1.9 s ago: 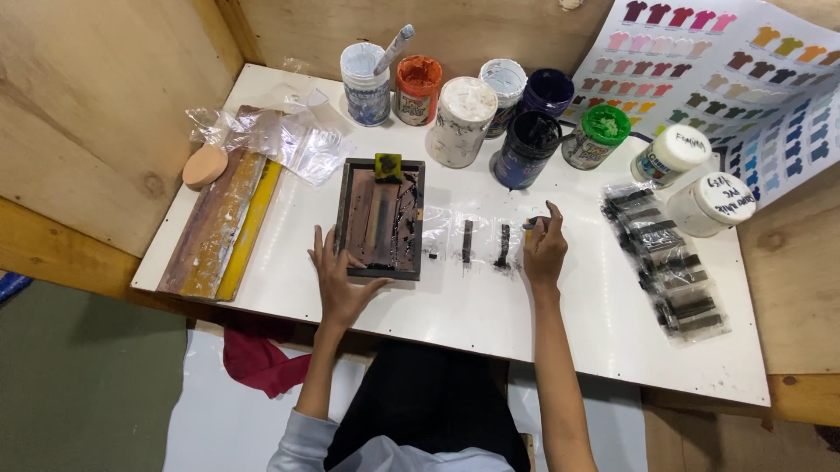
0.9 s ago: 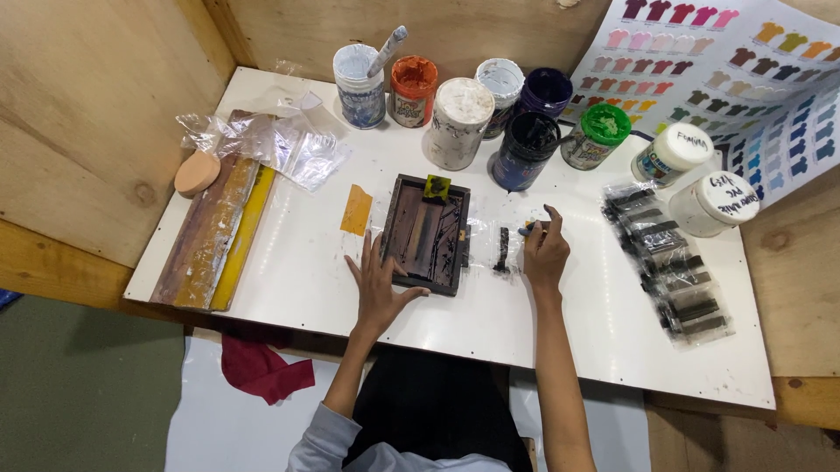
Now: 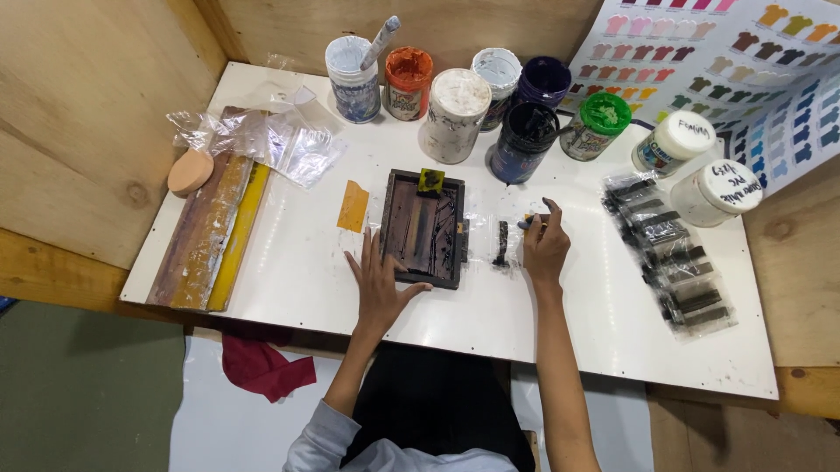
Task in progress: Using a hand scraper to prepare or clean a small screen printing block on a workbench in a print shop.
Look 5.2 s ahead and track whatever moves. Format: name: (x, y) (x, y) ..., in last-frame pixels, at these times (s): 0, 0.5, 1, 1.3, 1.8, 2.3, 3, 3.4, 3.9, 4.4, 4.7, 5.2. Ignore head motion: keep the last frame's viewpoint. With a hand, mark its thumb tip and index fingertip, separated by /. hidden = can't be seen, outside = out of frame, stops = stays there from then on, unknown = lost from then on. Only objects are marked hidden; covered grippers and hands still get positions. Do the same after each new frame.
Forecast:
small dark screen printing frame: (423, 228) (421, 229) (350, 217) (340, 219) (433, 229) (423, 228) stops
left hand: (431, 282)/(403, 271) (430, 284)/(403, 273) (372, 279)/(339, 276) (360, 288)/(328, 282) (440, 286)/(413, 275) (433, 283)/(406, 275) (438, 284)/(399, 254) (455, 264)/(403, 202) (405, 214)/(381, 190) (394, 225)/(388, 197) (457, 271)/(395, 214) (459, 279)/(391, 219)
right hand: (537, 218)/(543, 201) (540, 220)/(546, 204) (542, 220)/(549, 204) (541, 223)/(548, 206) (541, 222)/(548, 204) (541, 223)/(547, 206) (540, 223)/(546, 205) (541, 223)/(547, 205) (540, 222)/(547, 205) (474, 191)/(473, 173) (441, 181)/(436, 165) (432, 190)/(432, 184)

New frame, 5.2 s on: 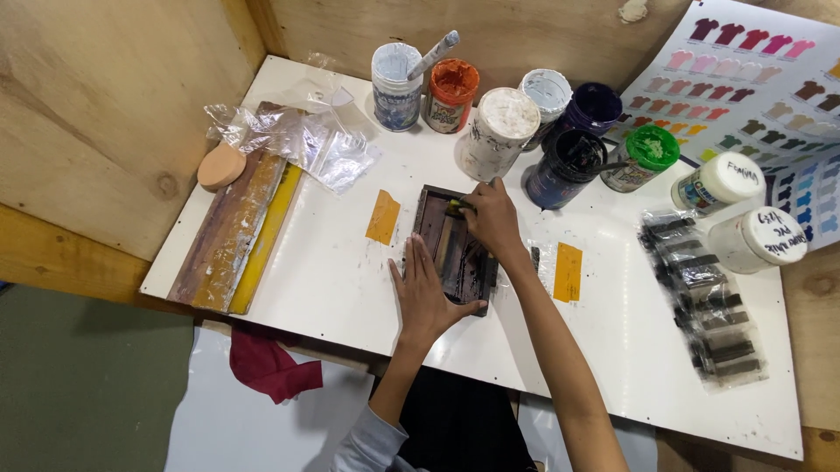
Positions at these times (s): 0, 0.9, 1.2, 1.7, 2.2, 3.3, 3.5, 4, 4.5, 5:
small yellow ink-stained scraper: (458, 207) (455, 212) (454, 218) (446, 254) (442, 282) (438, 286) (440, 286) (445, 271) (452, 240) (460, 217)
left hand: (486, 306)/(422, 237) (478, 312)/(418, 239) (476, 313)/(416, 239) (472, 316)/(419, 239) (455, 303)/(419, 240) (471, 308)/(419, 240) (467, 309)/(419, 240) (474, 315)/(420, 241) stops
right hand: (464, 210)/(464, 203) (463, 215)/(466, 209) (465, 227)/(463, 224) (461, 262)/(455, 255) (454, 283)/(451, 280) (457, 285)/(458, 273) (455, 282)/(457, 270) (460, 267)/(463, 256) (465, 237)/(472, 229) (472, 215)/(478, 206)

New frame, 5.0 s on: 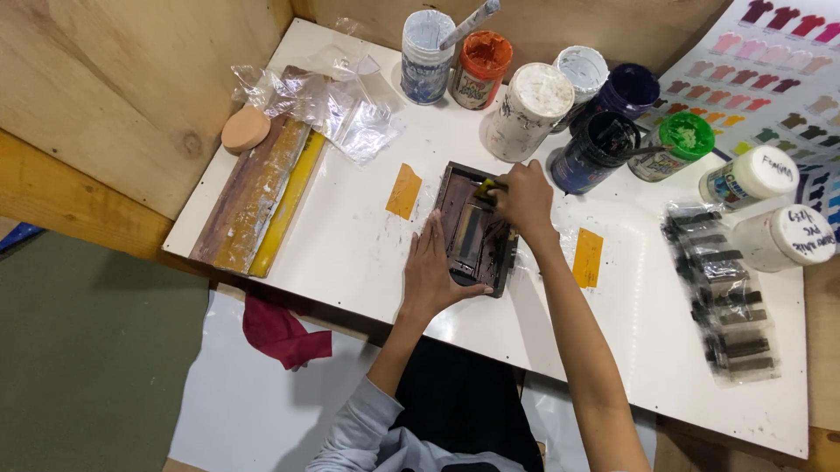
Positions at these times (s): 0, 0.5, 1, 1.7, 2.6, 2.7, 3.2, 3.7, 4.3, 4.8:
small dark screen printing frame: (476, 229) (476, 229) (476, 229) (476, 229) (476, 229) (476, 229) (473, 239) (445, 218) (394, 206) (389, 206)
small yellow ink-stained scraper: (487, 189) (480, 187) (467, 232) (478, 214) (492, 190) stops
left hand: (492, 294)/(439, 215) (492, 294)/(439, 214) (482, 292)/(439, 214) (489, 294)/(441, 217) (473, 297)/(450, 243) (469, 294)/(451, 252) (460, 287)/(438, 272) (429, 271)/(406, 258) (385, 257)/(363, 251) (384, 259)/(360, 252)
right hand: (492, 194)/(499, 185) (489, 193)/(492, 190) (477, 241)/(473, 237) (490, 214)/(493, 211) (587, 219)/(600, 201) (604, 240)/(621, 221) (571, 251)/(618, 221) (578, 249)/(618, 221) (571, 251)/(611, 220) (575, 245)/(612, 225)

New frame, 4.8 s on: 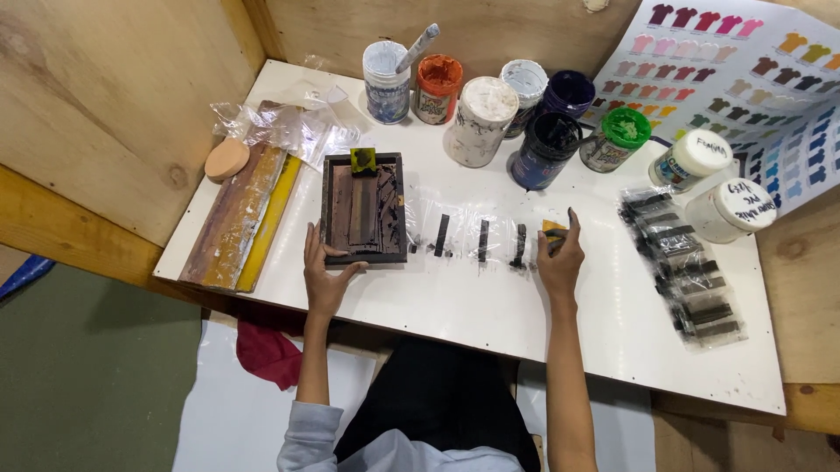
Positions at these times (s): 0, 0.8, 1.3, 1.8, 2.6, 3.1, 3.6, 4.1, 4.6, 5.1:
small dark screen printing frame: (364, 210) (364, 210) (369, 212) (395, 215) (413, 215) stops
small yellow ink-stained scraper: (364, 160) (364, 160) (364, 160) (364, 160) (364, 160) (364, 160) (364, 160) (364, 160) (415, 174) (424, 178)
left hand: (366, 262)/(343, 259) (366, 262)/(343, 259) (369, 264)/(346, 261) (392, 268)/(370, 258) (412, 264)/(390, 256) (411, 265)/(391, 256) (411, 269)/(390, 258) (437, 275)/(384, 229) (441, 275)/(376, 227) (444, 270)/(376, 232)
right hand: (543, 233)/(572, 210) (551, 230)/(575, 204) (557, 231)/(573, 205) (556, 232)/(571, 210) (562, 230)/(576, 217) (560, 232)/(573, 218) (560, 231)/(569, 216) (446, 185)/(443, 171) (426, 181)/(423, 157) (424, 182)/(424, 176)

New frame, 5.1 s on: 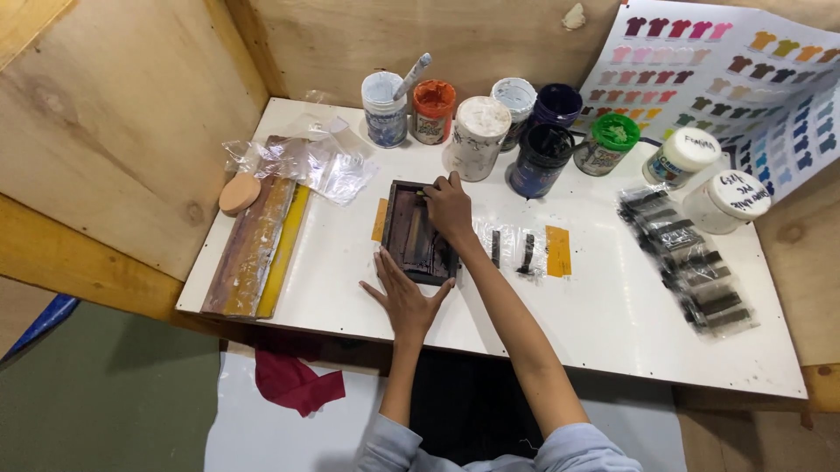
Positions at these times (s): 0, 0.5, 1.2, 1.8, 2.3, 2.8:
small yellow ink-stained scraper: (428, 194) (424, 201) (425, 229) (418, 252) (415, 247) (417, 245)
right hand: (427, 198)/(427, 193) (427, 207)/(426, 205) (424, 236)/(422, 230) (425, 253)/(421, 240) stops

